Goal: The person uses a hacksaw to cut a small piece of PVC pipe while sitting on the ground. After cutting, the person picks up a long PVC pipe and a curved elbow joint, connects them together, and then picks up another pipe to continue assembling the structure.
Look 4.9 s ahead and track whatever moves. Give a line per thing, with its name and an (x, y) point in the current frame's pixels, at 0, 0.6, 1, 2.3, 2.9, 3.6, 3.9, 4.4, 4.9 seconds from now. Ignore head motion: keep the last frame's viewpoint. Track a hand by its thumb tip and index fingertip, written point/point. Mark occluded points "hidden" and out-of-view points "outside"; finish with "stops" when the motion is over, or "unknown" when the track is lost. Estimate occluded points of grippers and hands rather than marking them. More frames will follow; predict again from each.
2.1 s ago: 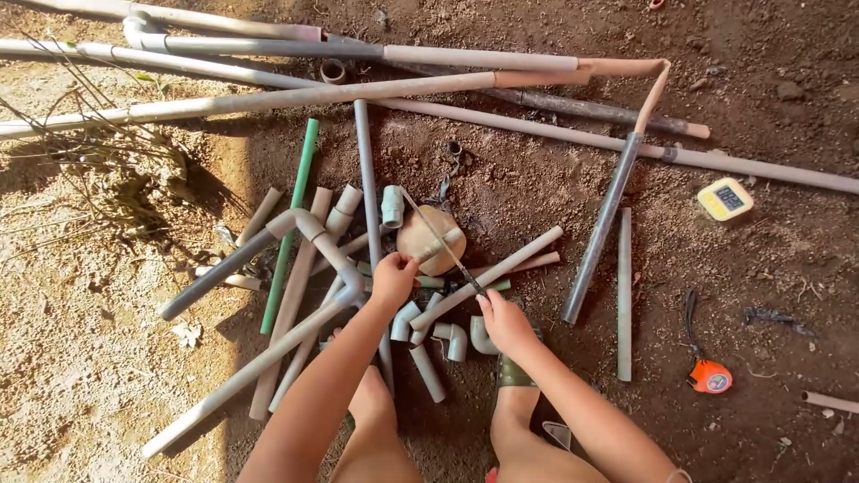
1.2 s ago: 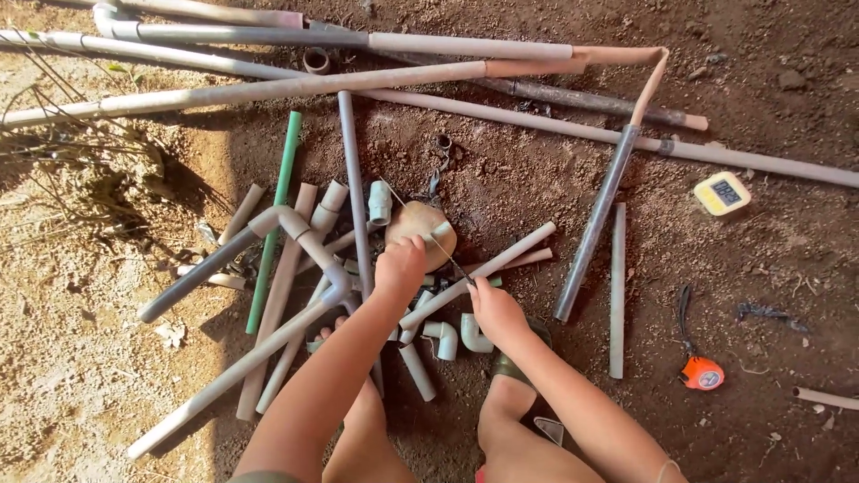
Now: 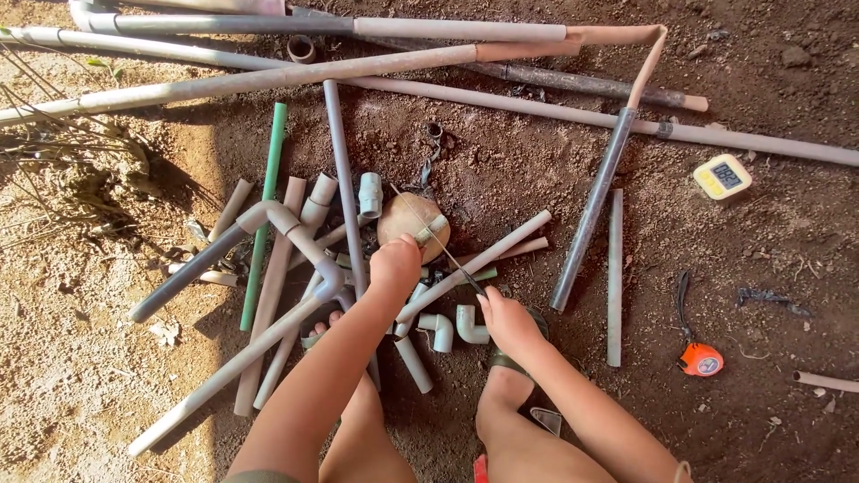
thin hacksaw blade with dark handle: (439, 241) (437, 244) (435, 243) (439, 250) (438, 251) (455, 276) (440, 250) (453, 267) (460, 273)
left hand: (418, 247)/(399, 253) (414, 250)/(400, 259) (409, 255)/(400, 244) (415, 255)/(404, 263) (405, 256)/(400, 257) stops
right hand: (484, 300)/(488, 293) (483, 300)/(486, 291) (482, 296)/(487, 288) (487, 304)/(493, 295) (486, 309)/(491, 301) (489, 337)/(501, 332) (481, 305)/(483, 307) (490, 323)/(500, 315) (500, 332)/(507, 324)

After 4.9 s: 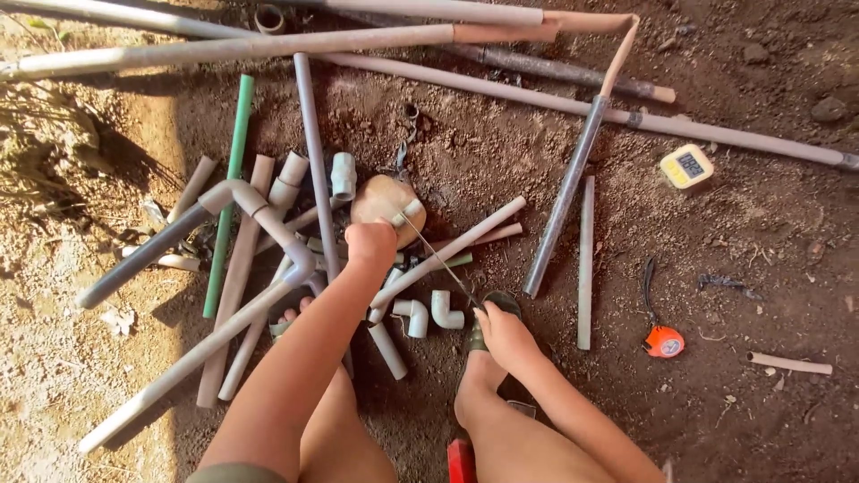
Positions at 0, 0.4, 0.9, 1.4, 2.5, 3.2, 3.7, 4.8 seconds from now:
thin hacksaw blade with dark handle: (436, 255) (440, 264) (430, 250) (420, 242) (433, 240) (396, 208) (394, 206) (403, 214)
right hand: (477, 313)/(484, 305) (485, 326)/(491, 318) (476, 308)/(481, 303) (464, 289)/(473, 283) (479, 288)/(488, 280) (431, 249)/(440, 245) (430, 246)/(438, 246) (442, 255)/(449, 251)

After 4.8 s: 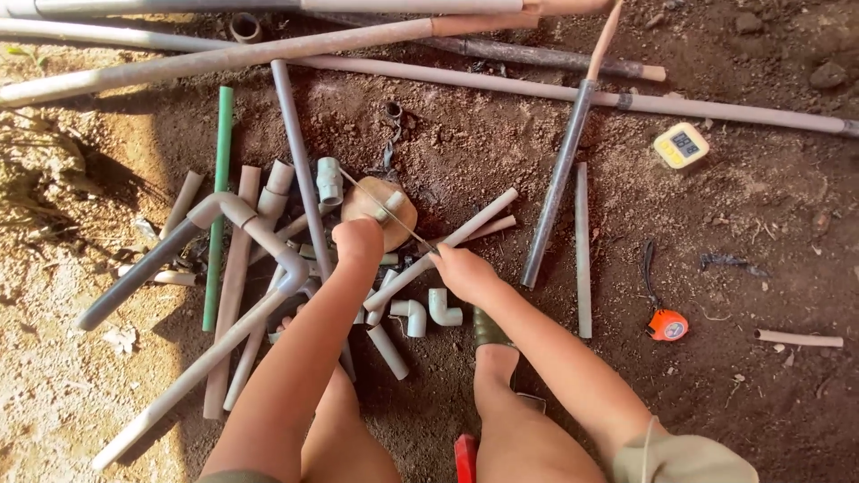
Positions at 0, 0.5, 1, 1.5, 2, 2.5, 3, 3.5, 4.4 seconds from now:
thin hacksaw blade with dark handle: (393, 216) (408, 229) (406, 230) (407, 231) (410, 232) (407, 231) (403, 226) (402, 227) (393, 221)
small pale PVC pipe piece with coupling: (384, 211) (397, 222) (388, 218) stops
left hand: (357, 237)/(364, 241) (374, 242)/(371, 246) stops
right hand: (434, 255)/(441, 251) (449, 273)/(455, 266) (450, 270)/(457, 262) (452, 273)/(458, 265) (455, 276)/(462, 267) (455, 280)/(462, 272) (449, 272)/(455, 267) (447, 271)/(454, 263) (436, 264)/(442, 260)

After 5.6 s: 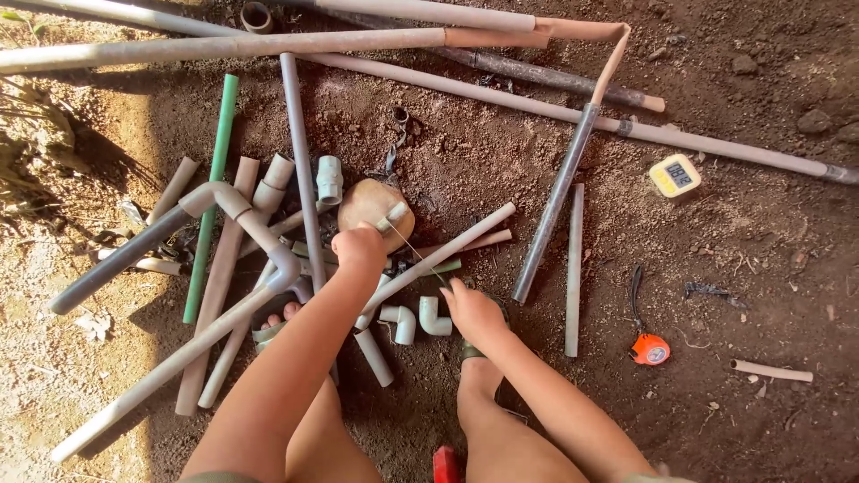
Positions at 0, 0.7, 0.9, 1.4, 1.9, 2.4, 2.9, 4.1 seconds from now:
right hand: (448, 291)/(455, 285) (446, 288)/(453, 282) (437, 278)/(445, 272) (439, 276)/(447, 270) (442, 282)/(448, 275) stops

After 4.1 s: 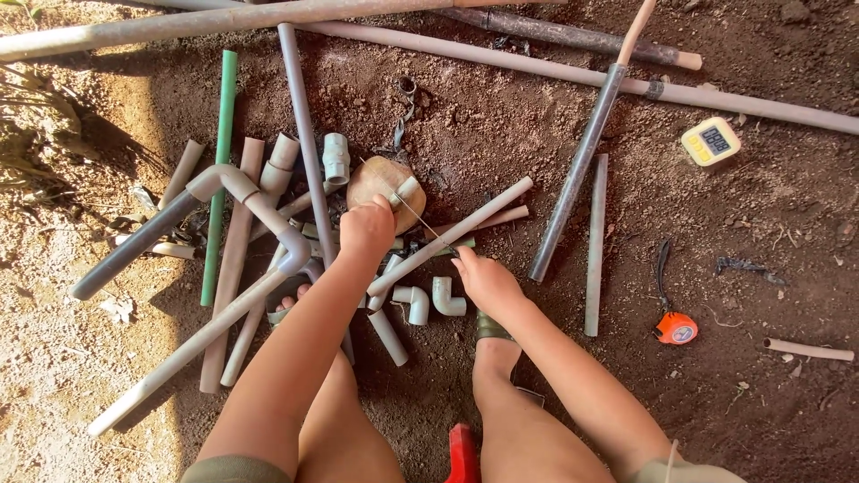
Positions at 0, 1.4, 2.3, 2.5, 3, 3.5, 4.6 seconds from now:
thin hacksaw blade with dark handle: (412, 211) (434, 223) (423, 217) (428, 221) (432, 227) (438, 234) (427, 229)
right hand: (458, 262)/(460, 251) (485, 272)/(485, 262) (469, 266)/(470, 256) (477, 272)/(477, 262) (484, 278)/(484, 266) (483, 286)/(484, 276) (464, 281)/(468, 272)

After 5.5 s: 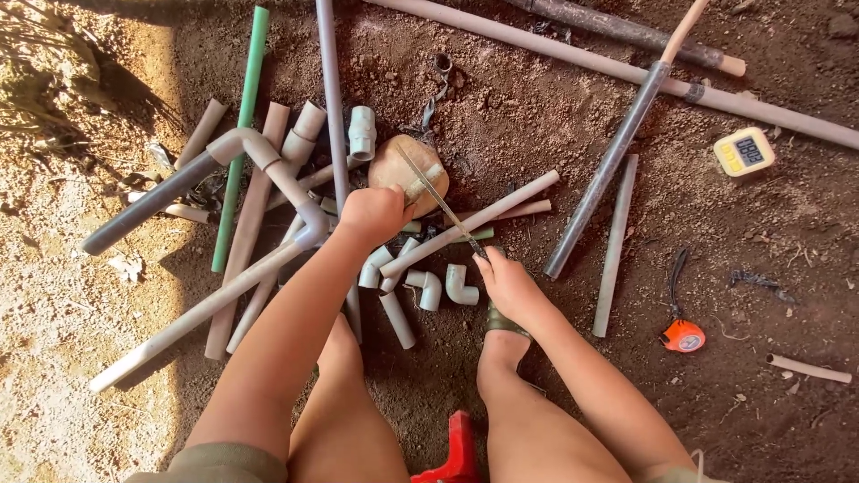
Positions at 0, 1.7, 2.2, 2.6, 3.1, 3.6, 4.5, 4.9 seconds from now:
thin hacksaw blade with dark handle: (440, 201) (432, 202) (431, 204) (433, 203) (435, 201) (439, 202) (447, 221) (426, 187)
left hand: (410, 207)/(387, 206) (347, 393)/outside (404, 227)/(380, 209) (399, 203)/(384, 205) (413, 204)/(391, 208) stops
right hand: (480, 260)/(484, 255) (476, 264)/(480, 256) (476, 264)/(479, 258) (475, 263)/(481, 257) (472, 262)/(478, 252) (475, 265)/(480, 258) (482, 280)/(486, 272) (467, 256)/(469, 246)

